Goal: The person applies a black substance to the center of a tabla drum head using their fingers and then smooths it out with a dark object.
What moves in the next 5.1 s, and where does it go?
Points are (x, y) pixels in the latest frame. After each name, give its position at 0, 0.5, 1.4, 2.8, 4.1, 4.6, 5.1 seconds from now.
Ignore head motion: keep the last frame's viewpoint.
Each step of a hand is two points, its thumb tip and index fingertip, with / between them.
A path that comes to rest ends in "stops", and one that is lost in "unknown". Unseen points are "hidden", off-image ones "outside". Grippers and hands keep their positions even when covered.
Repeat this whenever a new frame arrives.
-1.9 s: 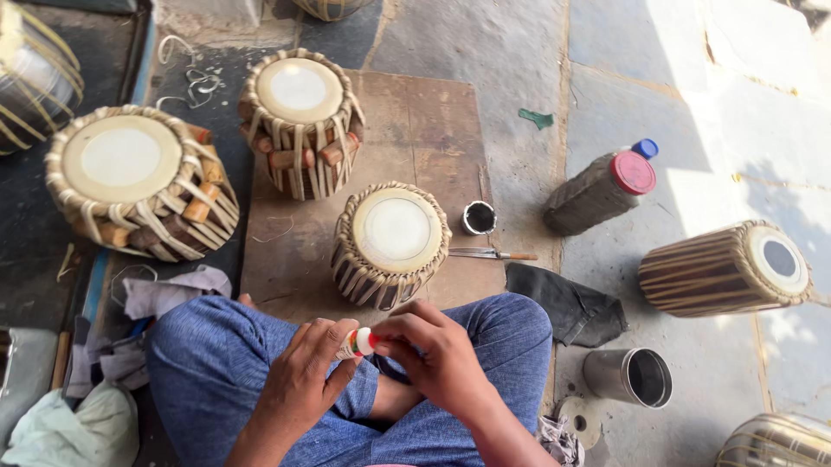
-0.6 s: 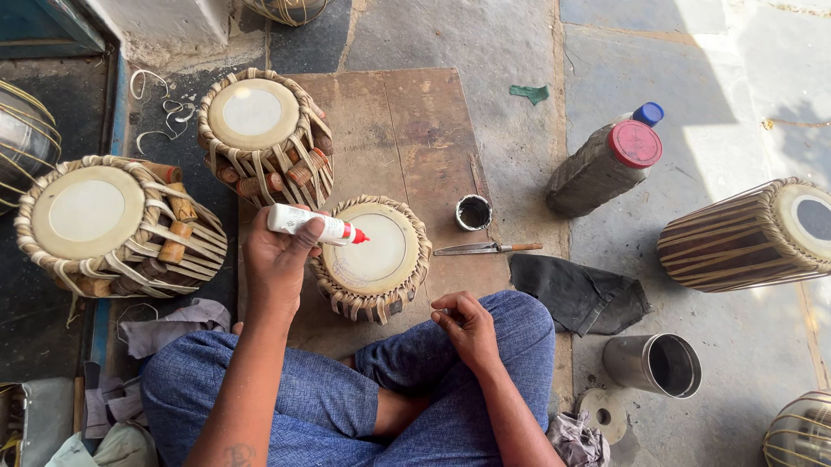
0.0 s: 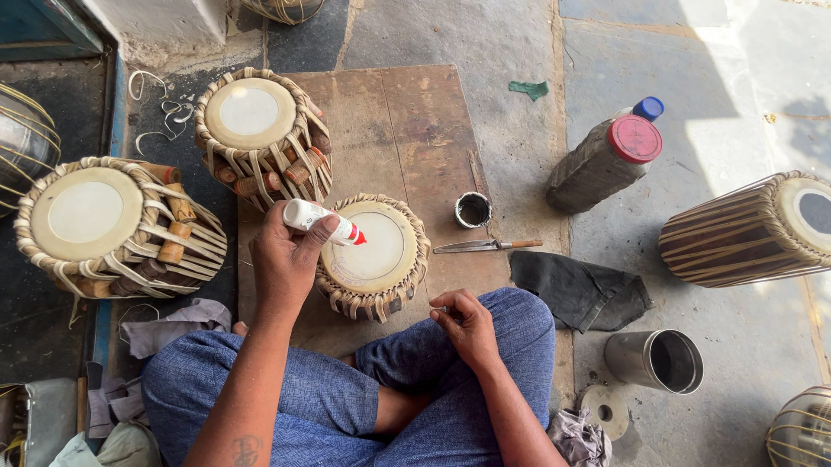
white glue bottle with red nozzle: (323, 223) (326, 222) (329, 221) (328, 223) (332, 226) (343, 230) (330, 314)
left hand: (335, 220)/(318, 216) (342, 220)/(324, 212) (346, 218)/(326, 215) (347, 220)/(329, 215) (348, 221)/(335, 220) (368, 235)/(348, 220) (306, 309)/(309, 283)
right hand: (431, 315)/(434, 306) (429, 315)/(433, 308) (430, 315)/(433, 306) (430, 314)/(432, 306) (429, 314)/(432, 305) (431, 313)/(434, 304) (425, 337)/(433, 312)

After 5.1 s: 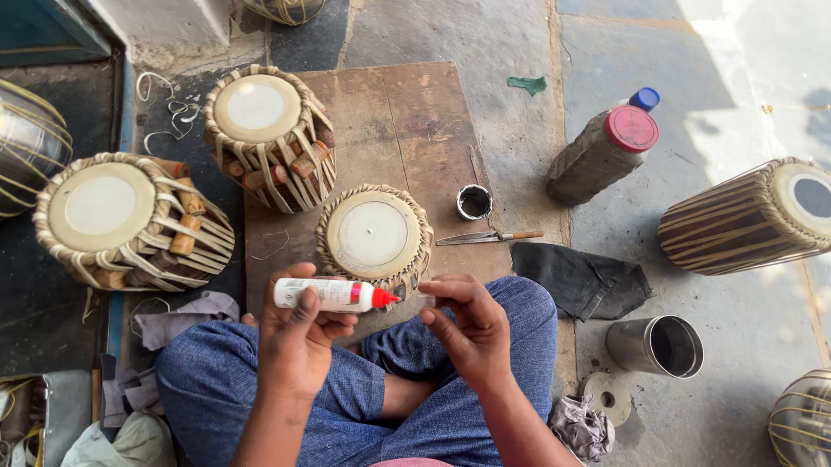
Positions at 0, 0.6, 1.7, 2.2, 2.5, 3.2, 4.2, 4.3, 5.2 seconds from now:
white glue bottle with red nozzle: (332, 296) (335, 314) (335, 342) (183, 435) (213, 455) outside stops
small clear bottle cap: (421, 302) (406, 303) (410, 310) (247, 381) (246, 439) (289, 460) stops
pale green plastic bag: (123, 445) (123, 445) (123, 445) (123, 445) (123, 445) (150, 435) (126, 435) stops
left hand: (309, 291)/(312, 268) (314, 317)/(311, 301) (299, 359)/(295, 342) (167, 445)/(163, 438) (191, 449)/outside (181, 442)/(167, 449) (162, 413)/(167, 407) stops
right hand: (424, 317)/(432, 293) (400, 322)/(405, 303) (388, 334)/(388, 325) (277, 429)/(274, 384) (292, 425)/(286, 400) (245, 409)/(238, 400) (158, 411)/(128, 403) (158, 412)/(128, 402) (160, 400)/(141, 402)

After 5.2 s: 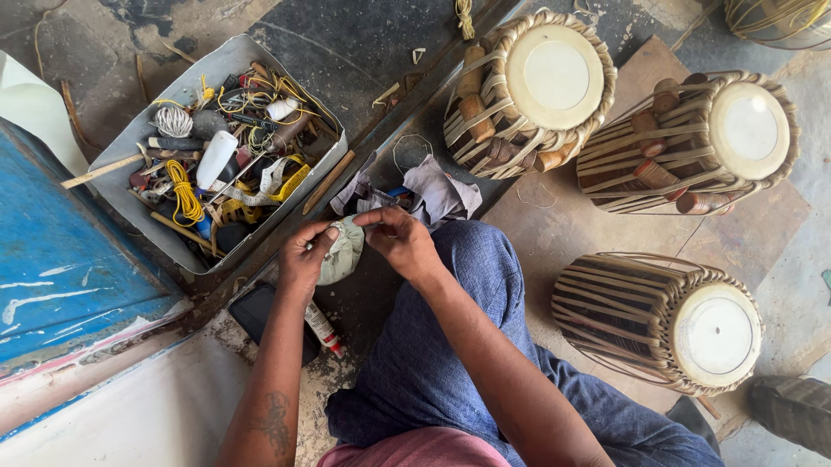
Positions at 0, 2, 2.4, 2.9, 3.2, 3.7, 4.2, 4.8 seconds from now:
pale green plastic bag: (339, 250) (339, 263) (337, 255) (351, 264) (345, 257) (347, 252) (349, 254) (381, 263)
left hand: (337, 231)/(338, 226) (333, 204)/(328, 208) (325, 202)/(322, 218) (333, 224)/(328, 216) (339, 231)/(336, 225) (346, 233)/(342, 228) (345, 231)/(341, 225) (402, 244)/(403, 231)
right hand: (368, 241)/(357, 224) (680, 432)/(723, 409) (732, 445)/(771, 428) (387, 290)/(388, 253) (365, 262)/(360, 222) (367, 260)/(356, 221) (381, 243)/(373, 225) outside/(711, 444)

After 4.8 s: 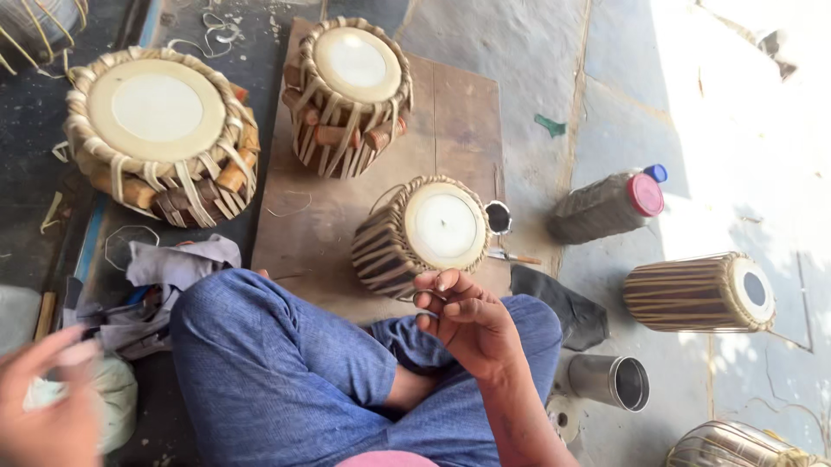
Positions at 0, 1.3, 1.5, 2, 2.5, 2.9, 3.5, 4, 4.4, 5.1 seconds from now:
left hand: (120, 350)/(109, 341) (423, 335)/(419, 328) (442, 347)/(444, 332) (449, 349)/(463, 322) (435, 327)/(426, 321) (319, 222)/(323, 214) (309, 231)/(311, 229) (300, 233)/(282, 238) (278, 235)/(272, 232) (283, 227)/(276, 224)
right hand: (450, 311)/(442, 289) (480, 356)/(466, 335) (475, 356)/(457, 336) (467, 354)/(436, 332) (471, 351)/(450, 327) (464, 255)/(472, 226) (453, 260)/(463, 231) (534, 279)/(545, 265) (549, 293)/(559, 283) (581, 291)/(615, 280)

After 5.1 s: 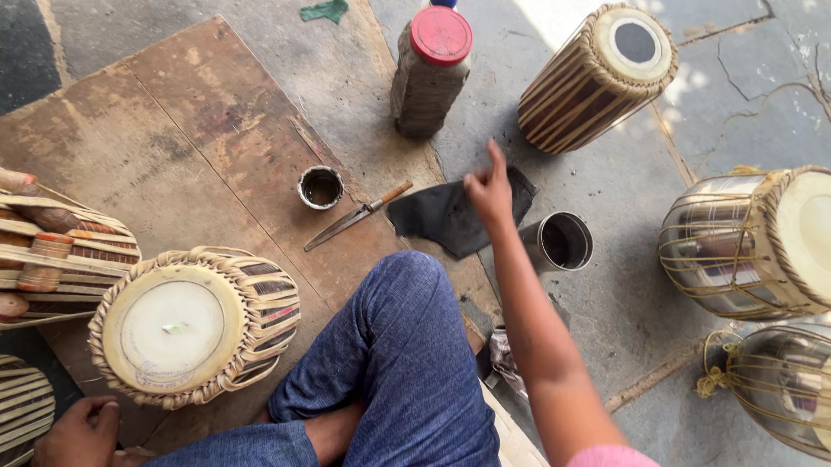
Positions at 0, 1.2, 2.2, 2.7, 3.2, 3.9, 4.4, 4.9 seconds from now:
black cloth sheet: (454, 213) (453, 191) (458, 202) (458, 202) (458, 202) (458, 202) (458, 202) (437, 197)
small dab of black paste: hidden hidden hidden (471, 219) (325, 255) (199, 321) (187, 323) (187, 323)
left hand: (121, 397)/(114, 397) (133, 402)/(120, 408) (137, 401)/(131, 403) (144, 395)/(137, 395) (135, 392)/(142, 386) (151, 384)/(148, 386) (152, 386)/(148, 388) (126, 395)/(129, 385)
right hand: (468, 183)/(493, 143) (444, 228)/(455, 205) (456, 228)/(456, 202) (470, 216)/(464, 204) (355, 274)/(335, 257) (217, 361)/(211, 322) (213, 341)/(210, 312) (458, 170)/(477, 142)

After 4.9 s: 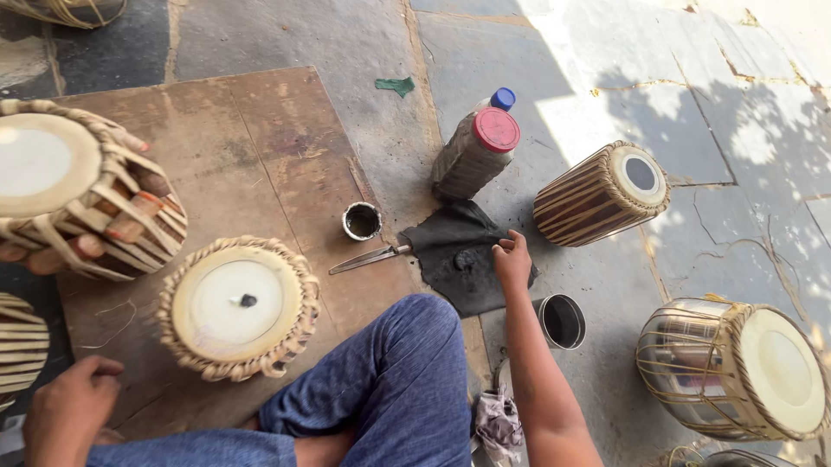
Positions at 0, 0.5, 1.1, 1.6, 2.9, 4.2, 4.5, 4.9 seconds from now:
black cloth sheet: (465, 257) (477, 273) (473, 266) (488, 288) stops
small dab of black paste: (248, 301) (248, 301) (248, 301) (248, 301) (248, 301) (247, 327) (246, 320) (242, 321)
left hand: (109, 379)/(113, 370) (97, 385)/(95, 378) (98, 381)/(92, 377) (116, 372)/(113, 365) (133, 362)/(135, 358) (163, 375)/(151, 345) (214, 374)/(165, 325) (220, 387)/(159, 348)
right hand: (490, 237)/(510, 218) (488, 233)/(519, 204) (475, 220)/(510, 186) (454, 286)/(459, 250) (382, 246)/(362, 229) (253, 357)/(244, 323) (260, 353)/(247, 321) (253, 350)/(244, 321)

